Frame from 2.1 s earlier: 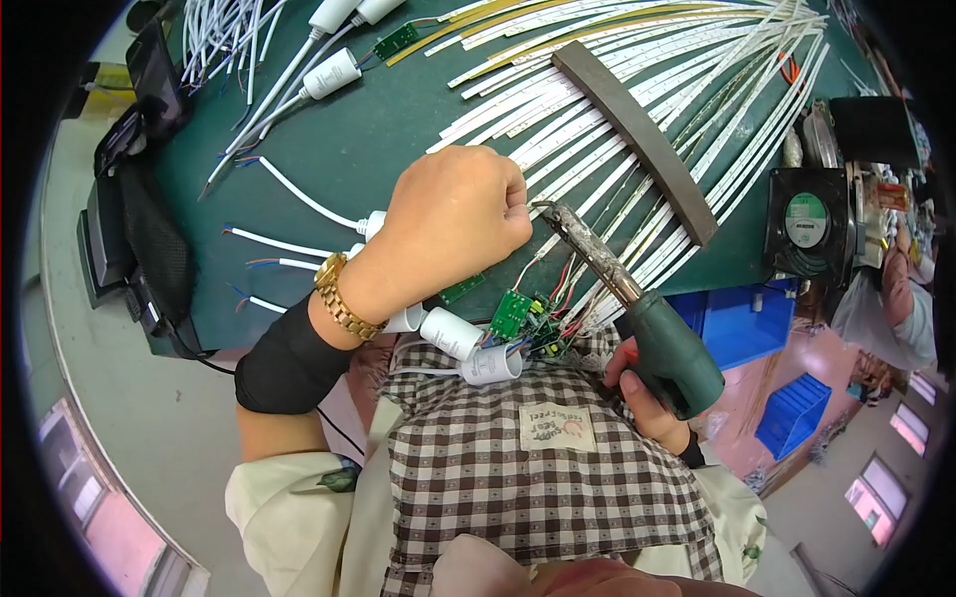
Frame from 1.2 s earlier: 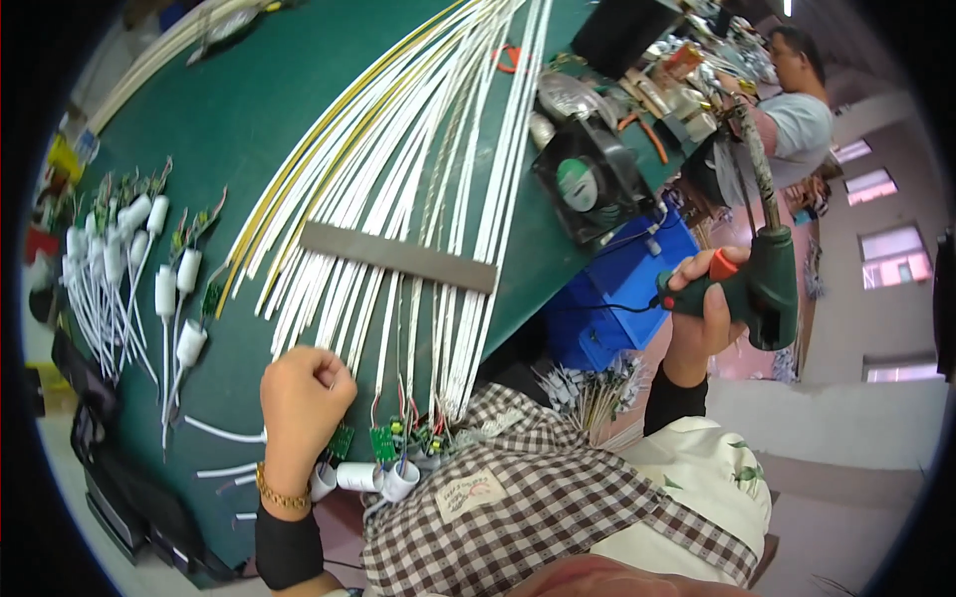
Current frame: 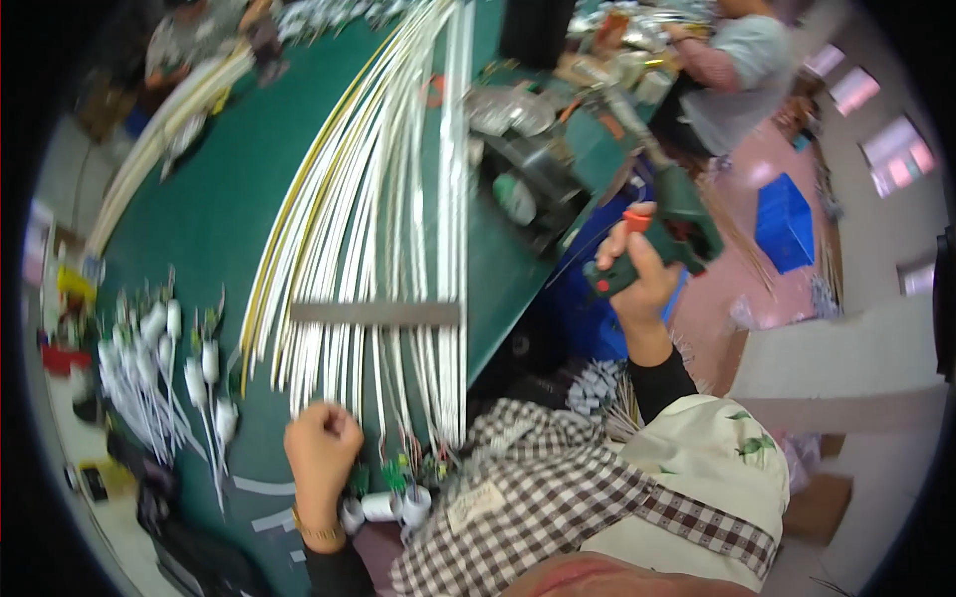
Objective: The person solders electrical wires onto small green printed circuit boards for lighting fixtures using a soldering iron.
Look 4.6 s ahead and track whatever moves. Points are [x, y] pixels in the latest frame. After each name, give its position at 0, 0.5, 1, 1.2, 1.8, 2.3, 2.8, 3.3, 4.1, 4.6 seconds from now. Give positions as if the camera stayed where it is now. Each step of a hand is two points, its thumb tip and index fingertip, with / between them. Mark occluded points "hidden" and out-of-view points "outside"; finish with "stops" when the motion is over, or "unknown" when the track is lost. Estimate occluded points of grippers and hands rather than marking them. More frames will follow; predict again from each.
green soldering gun: [672, 194] [510, 308] [510, 308] [513, 299] [512, 300] [514, 318] [489, 337] [484, 370] [494, 385] [491, 393]
white socket with cable and circuit board: [299, 490] [297, 474] [291, 480] [295, 489] [356, 499] [362, 488] stops
white socket with cable and circuit board: [226, 419] [226, 419] [226, 419] [226, 419] [226, 419] [223, 391] [233, 462] [236, 471] [276, 450] [275, 450]
left hand: [344, 422]/[341, 424] [354, 411]/[353, 410] [354, 425]/[341, 417] [351, 445]/[337, 436] [419, 456]/[406, 437] [245, 338]/[239, 337] [259, 399]/[251, 401] [269, 414]/[263, 410] [345, 407]/[338, 406] [343, 408]/[338, 408]
right hand: [634, 237]/[636, 210] [502, 375]/[482, 335] [505, 373]/[488, 338] [511, 364]/[494, 328] [514, 364]/[497, 329] [517, 378]/[501, 343] [492, 400]/[473, 364] [494, 429]/[466, 399] [497, 442]/[465, 409] [499, 446]/[468, 427]

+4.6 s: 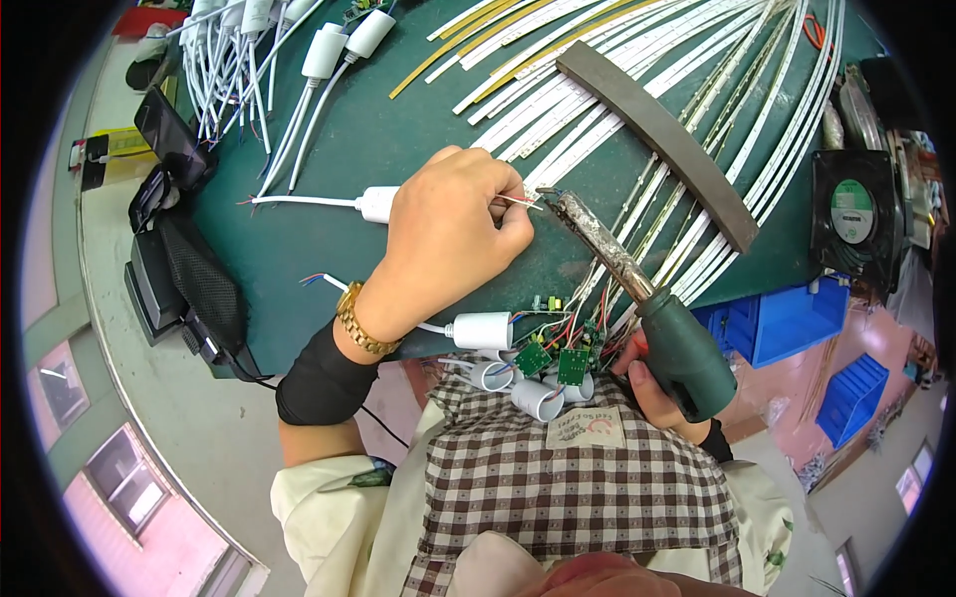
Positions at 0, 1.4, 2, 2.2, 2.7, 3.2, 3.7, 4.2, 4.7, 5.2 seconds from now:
green soldering gun: [669, 321] [702, 312] [702, 312] [700, 312] [694, 317] [667, 331] [667, 329] [697, 326] [703, 327] [713, 323]
left hand: [511, 208]/[506, 204] [513, 209]/[509, 208] [515, 215]/[510, 206] [510, 214]/[511, 204] [505, 223]/[510, 220] stops
right hand: [626, 371]/[624, 334] [651, 362]/[656, 322] [650, 363]/[653, 318] [648, 363]/[654, 317] [650, 364]/[651, 319] [630, 371]/[637, 349] [627, 372]/[633, 354] [642, 369]/[644, 338] [648, 368]/[652, 341] [659, 372]/[662, 330]

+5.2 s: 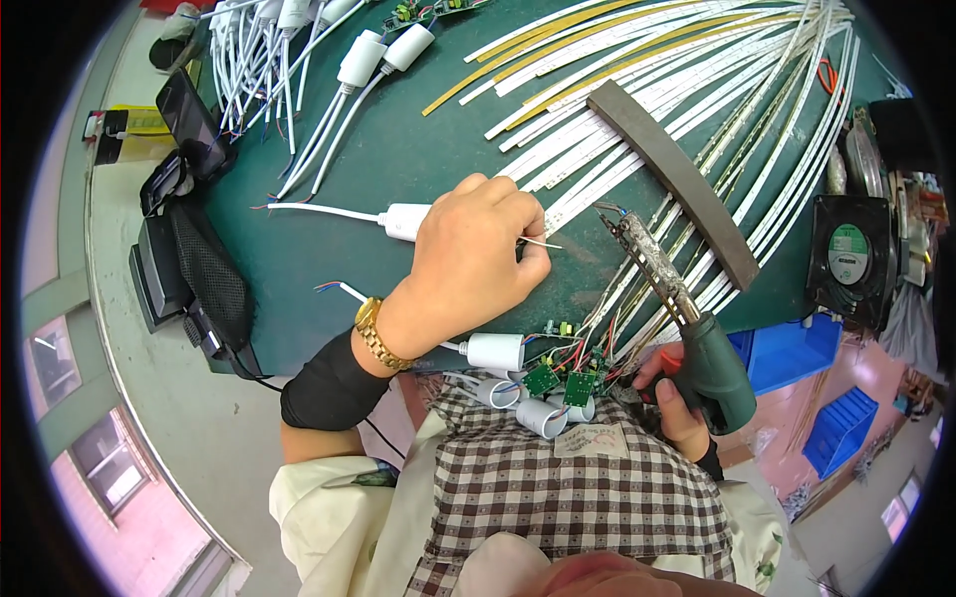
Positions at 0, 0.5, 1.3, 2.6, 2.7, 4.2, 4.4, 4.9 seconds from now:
green soldering gun: [707, 343] [703, 347] [678, 354] [696, 344] [697, 344] [754, 341] [796, 329] [746, 218]
white socket with cable and circuit board: [403, 222] [400, 221] [404, 223] [401, 219] [401, 219] [420, 303] [423, 296] [432, 298]
long white LED strip: [678, 130] [678, 130] [678, 130] [678, 130] [678, 130] [678, 130] [690, 117] [714, 126]
left hand: [526, 243]/[524, 239] [537, 240]/[539, 225] [520, 237]/[520, 232] [523, 238]/[519, 234] [524, 237]/[520, 234] [535, 243]/[543, 217] [538, 230]/[551, 206] [567, 249]/[577, 229]
right hand: [655, 388]/[659, 348] [657, 393]/[657, 350] [637, 393]/[636, 360] [651, 390]/[655, 346] [651, 390]/[655, 346] [708, 381]/[718, 339] [732, 341]/[757, 308] [715, 257]/[772, 228]

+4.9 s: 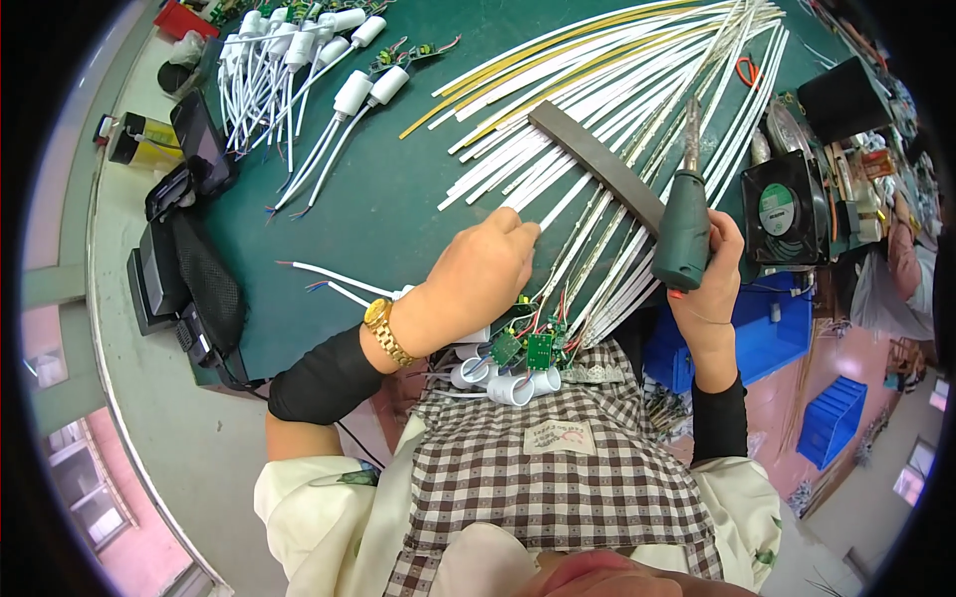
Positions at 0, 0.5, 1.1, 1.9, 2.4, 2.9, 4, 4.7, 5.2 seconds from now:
green soldering gun: [686, 209] [695, 213] [769, 243] [712, 263] [727, 283] [671, 312] [615, 345] [630, 343] [626, 340]
white socket with cable and circuit board: [408, 296] [418, 293] [486, 359] stops
white socket with cable and circuit board: [388, 84] [388, 84] [384, 79] [391, 284] [394, 315] [398, 313] [413, 309] stops
long white LED strip: [639, 128] [641, 133] [632, 154] stops
left hand: [526, 253]/[533, 234] [531, 302]/[544, 263] [451, 89]/[454, 72] [480, 224]/[474, 220] [470, 269]/[471, 264] [473, 256]/[471, 251] [478, 245]/[471, 243] stops
right hand: [665, 252]/[709, 211] [663, 249]/[731, 207] [719, 262]/[735, 236] [665, 299]/[678, 271] [668, 316]/[684, 283] [614, 356]/[626, 321] [582, 387]/[582, 369] [593, 382]/[598, 354] [584, 382]/[587, 362]

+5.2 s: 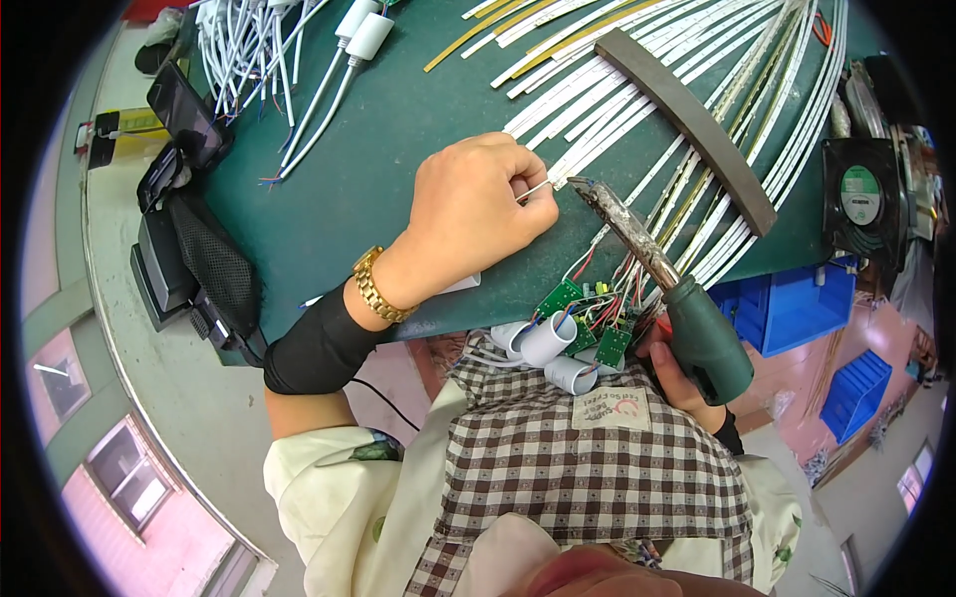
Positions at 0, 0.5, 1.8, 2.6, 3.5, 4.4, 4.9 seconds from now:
green soldering gun: [692, 307] [685, 307] [713, 305] [684, 316] [721, 307] stops
right hand: [643, 349]/[648, 328] [646, 347]/[647, 316] [660, 336]/[662, 314] [640, 356]/[645, 331] [666, 342]/[672, 316] stops

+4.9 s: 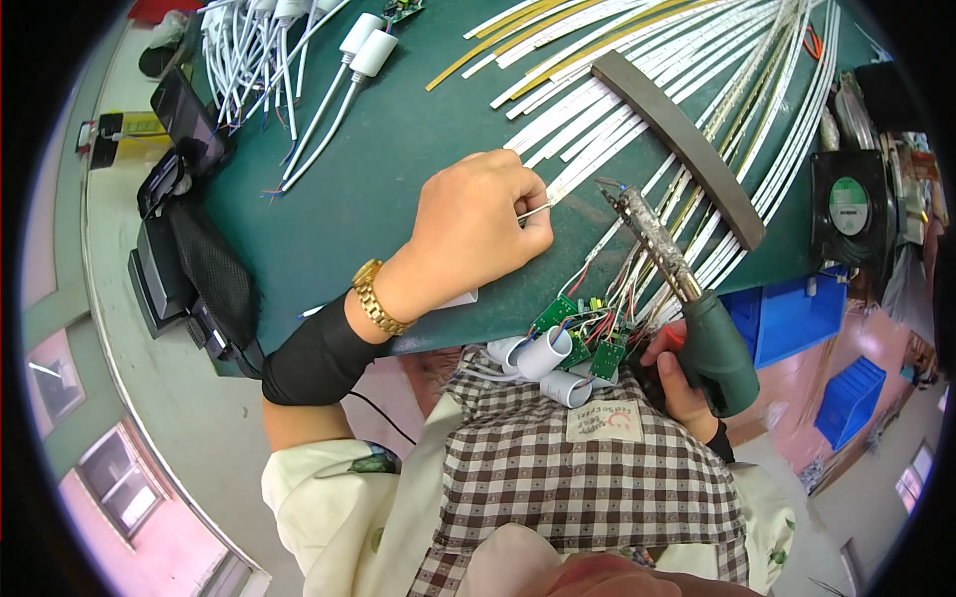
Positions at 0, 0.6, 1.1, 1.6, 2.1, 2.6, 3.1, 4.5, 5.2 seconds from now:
green soldering gun: [708, 322] [699, 312] [694, 319] [664, 329] [686, 325] [688, 326] [694, 319] [720, 298] [710, 301]
white socket with cable and circuit board: [373, 52] [373, 52] [373, 52] [373, 52] [373, 52] [373, 52] [373, 52] [345, 35] [344, 99]
left hand: [532, 210]/[528, 206] [532, 213]/[525, 210] [528, 211]/[527, 206] [528, 206]/[525, 207] [533, 208]/[526, 211] [533, 210]/[524, 213] [535, 209]/[522, 213] [390, 46]/[373, 36] [421, 122]/[406, 103]
right hand: [657, 353]/[661, 334] [648, 352]/[657, 312] [642, 355]/[649, 323] [624, 370]/[637, 339] [644, 358]/[653, 328] [637, 361]/[647, 329] [646, 353]/[651, 331] [674, 330]/[686, 301] [665, 330]/[675, 303]

